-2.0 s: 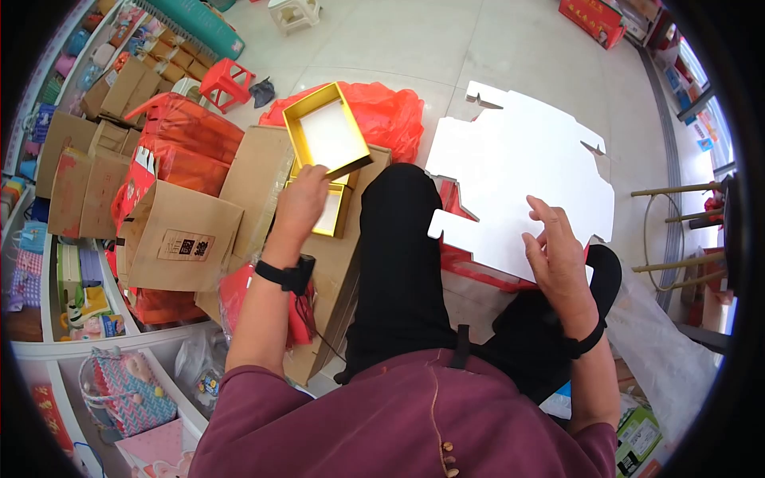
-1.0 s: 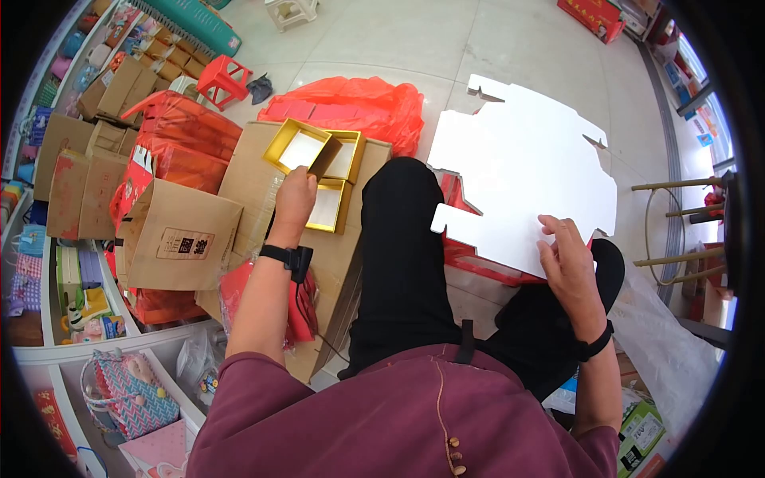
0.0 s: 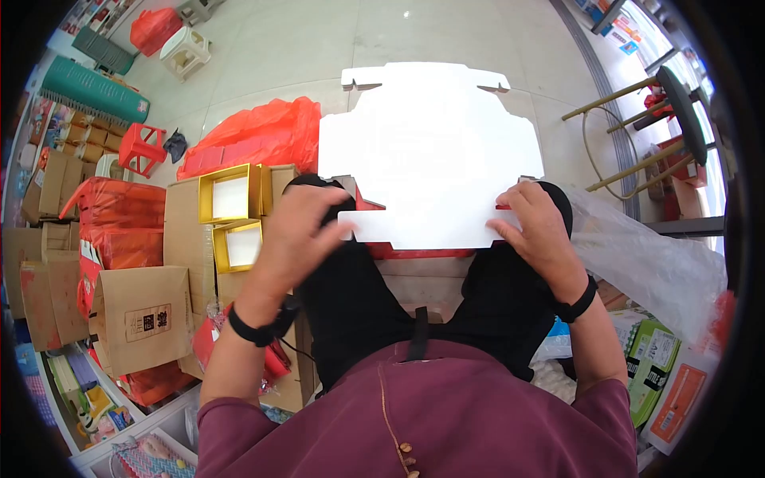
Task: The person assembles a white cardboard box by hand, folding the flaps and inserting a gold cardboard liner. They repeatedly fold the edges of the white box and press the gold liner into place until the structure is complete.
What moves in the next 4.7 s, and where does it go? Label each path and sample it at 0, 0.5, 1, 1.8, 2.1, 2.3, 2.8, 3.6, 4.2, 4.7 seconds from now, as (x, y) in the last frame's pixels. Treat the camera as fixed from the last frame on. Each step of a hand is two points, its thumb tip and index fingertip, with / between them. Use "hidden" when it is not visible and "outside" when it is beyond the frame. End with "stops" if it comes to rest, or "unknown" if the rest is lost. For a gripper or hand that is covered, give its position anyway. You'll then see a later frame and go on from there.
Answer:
white and gold cardboard box blank: (430, 155) (441, 155) (444, 150) (438, 143) (436, 142) (437, 143) (430, 140) (433, 141) (423, 136) (418, 141)
left hand: (349, 226)/(340, 194) (405, 256)/(415, 210) (406, 228)/(409, 211) (410, 176)/(394, 175) (411, 173)/(395, 174) (411, 178)/(391, 173) (407, 182)/(390, 171) (404, 200)/(401, 181) (406, 213)/(402, 188) (408, 214)/(402, 185)
right hand: (495, 227)/(503, 201) (500, 245)/(505, 211) (499, 236)/(500, 212) (483, 185)/(486, 182) (484, 181)/(488, 182) (483, 183)/(491, 184) (484, 184)/(490, 184) (485, 183)/(489, 183) (486, 183)/(495, 177) (490, 182)/(501, 178)

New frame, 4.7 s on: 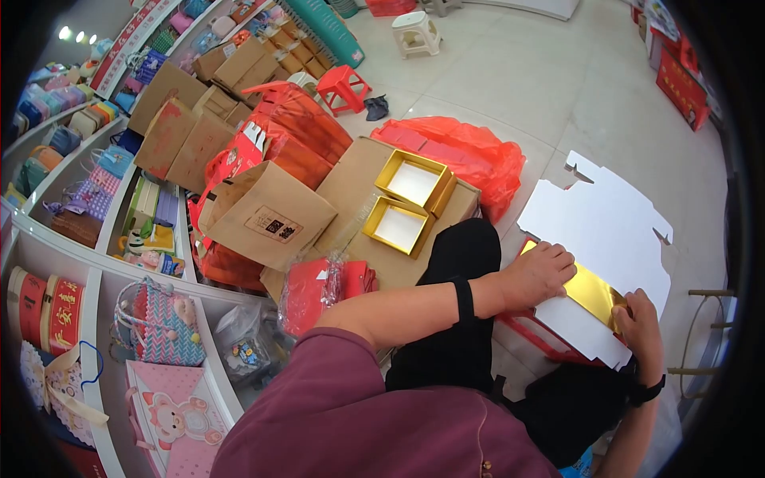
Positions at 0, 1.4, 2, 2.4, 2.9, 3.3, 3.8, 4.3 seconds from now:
white and gold cardboard box blank: (595, 245) (608, 248) (612, 244) (613, 243) (612, 245) (611, 253) stops
left hand: (558, 297)/(568, 272) (572, 271)/(557, 259) (569, 270)/(555, 258) (570, 270)/(556, 257) (570, 272)/(555, 256) (574, 277)/(562, 258) (578, 275)/(562, 260) (579, 272)/(565, 257)
right hand: (621, 311)/(629, 313) (614, 309)/(617, 310) (608, 309)/(612, 302) (607, 308)/(611, 301) (607, 307)/(611, 303) (610, 307)/(616, 305) stops

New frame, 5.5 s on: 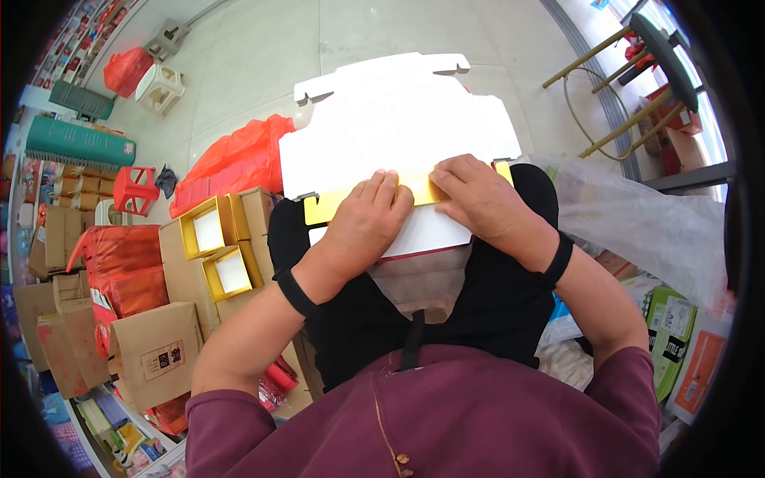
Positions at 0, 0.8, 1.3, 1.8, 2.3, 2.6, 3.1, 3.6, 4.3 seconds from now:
white and gold cardboard box blank: (397, 134) (399, 131) (401, 135) (406, 131) (407, 127) (410, 128) (410, 123) (412, 170) (399, 161)
left hand: (398, 209)/(400, 190) (378, 208)/(393, 183) (373, 220)/(391, 196) (375, 188)/(388, 158) (385, 235)/(377, 192) (367, 234)/(355, 196) (391, 185)/(402, 171) (322, 145)/(336, 140) (376, 250)/(381, 231)
right hand: (445, 202)/(437, 179) (450, 194)/(440, 177) (460, 205)/(447, 191) (447, 171)/(438, 154) (444, 225)/(442, 184) (471, 214)/(473, 173) (523, 175)/(528, 127) (464, 248)/(451, 231) (446, 239)/(440, 224)

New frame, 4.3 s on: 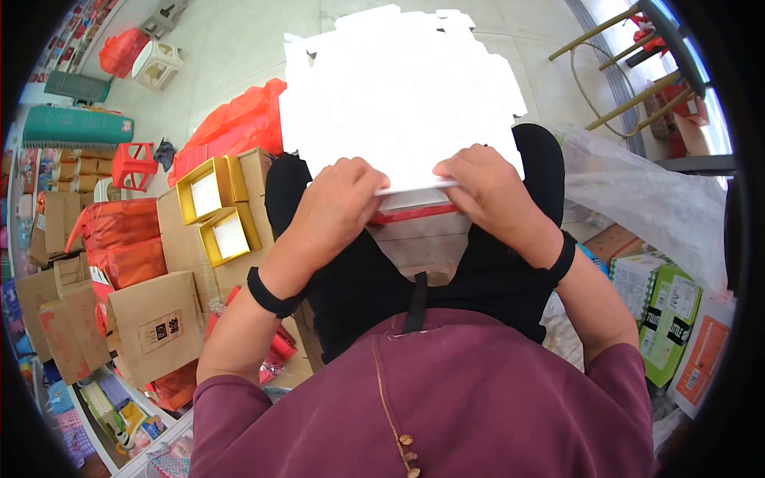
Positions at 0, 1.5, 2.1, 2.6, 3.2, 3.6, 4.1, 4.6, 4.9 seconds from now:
white and gold cardboard box blank: (400, 108) (399, 95) (397, 85) (394, 79) (395, 78) (398, 70) (408, 90) (398, 109) (388, 109)
left hand: (376, 200)/(382, 179) (388, 178)/(390, 145) (373, 162)/(384, 127) (365, 135)/(373, 106) (383, 186)/(366, 143) (383, 142)/(371, 105) (327, 126)/(346, 116) (388, 169)/(399, 142) (367, 219)/(355, 162)
right hand: (450, 189)/(444, 173) (440, 163)/(440, 125) (446, 149)/(437, 130) (436, 118)/(430, 100) (445, 171)/(439, 131) (471, 153)/(460, 120) (526, 96)/(518, 61) (432, 199)/(420, 175) (432, 200)/(423, 172)

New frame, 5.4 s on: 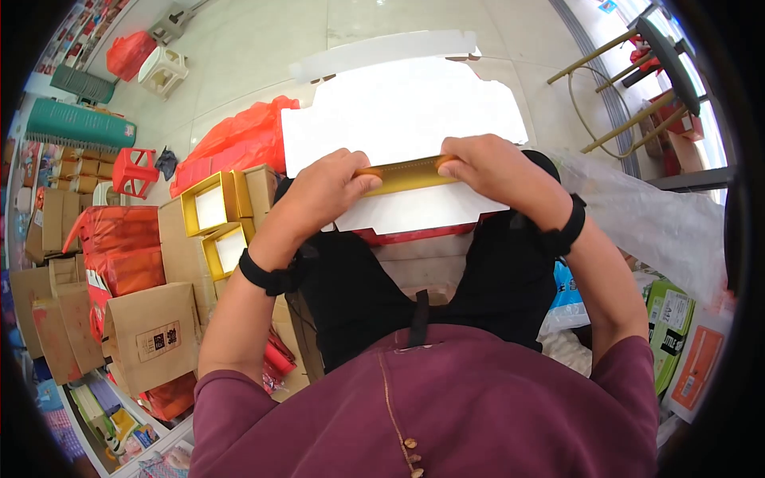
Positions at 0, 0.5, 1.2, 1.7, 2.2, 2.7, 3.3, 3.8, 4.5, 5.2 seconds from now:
white and gold cardboard box blank: (402, 119) (402, 116) (402, 116) (402, 117) (402, 113) (403, 113) (404, 110) (400, 99) (408, 102) (414, 85)
left hand: (375, 180)/(363, 176) (378, 170)/(354, 171) (380, 174)/(359, 172) (375, 174)/(360, 159) (386, 196)/(380, 163) (382, 197)/(382, 163) (369, 184)/(384, 154) (355, 150)/(370, 120) (369, 194)/(371, 159) (373, 140)/(390, 124)
right hand: (446, 168)/(451, 165) (438, 158)/(447, 151) (438, 163)/(447, 157) (438, 166)/(448, 153) (442, 189)/(435, 158) (443, 181)/(434, 157) (447, 174)/(435, 154) (443, 134)/(428, 116) (454, 179)/(454, 140) (523, 142)/(523, 94)

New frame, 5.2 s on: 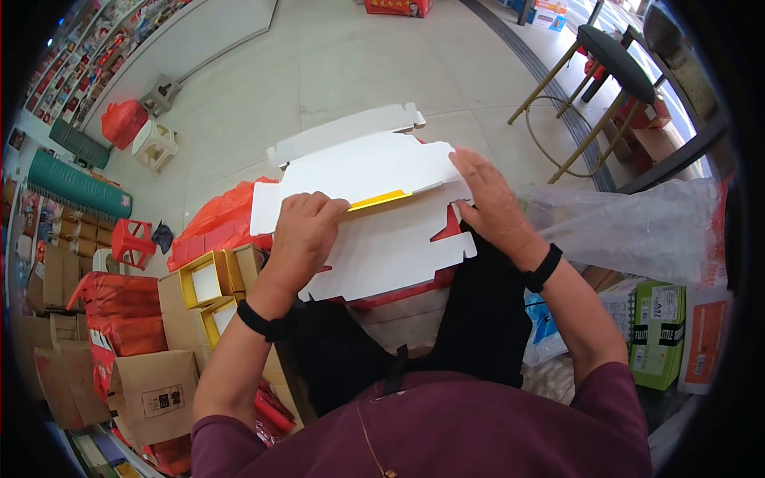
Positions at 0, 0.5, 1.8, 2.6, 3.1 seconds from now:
white and gold cardboard box blank: (359, 170) (369, 207) (347, 197) stops
left hand: (332, 221)/(343, 207) (327, 210)/(337, 198) (351, 250)/(329, 260) (353, 251)/(333, 256) (355, 260)/(346, 240)
right hand: (465, 198)/(454, 156) (406, 287)/(393, 276) (388, 229)/(403, 226) (385, 229)/(398, 222) (385, 230)/(397, 223)

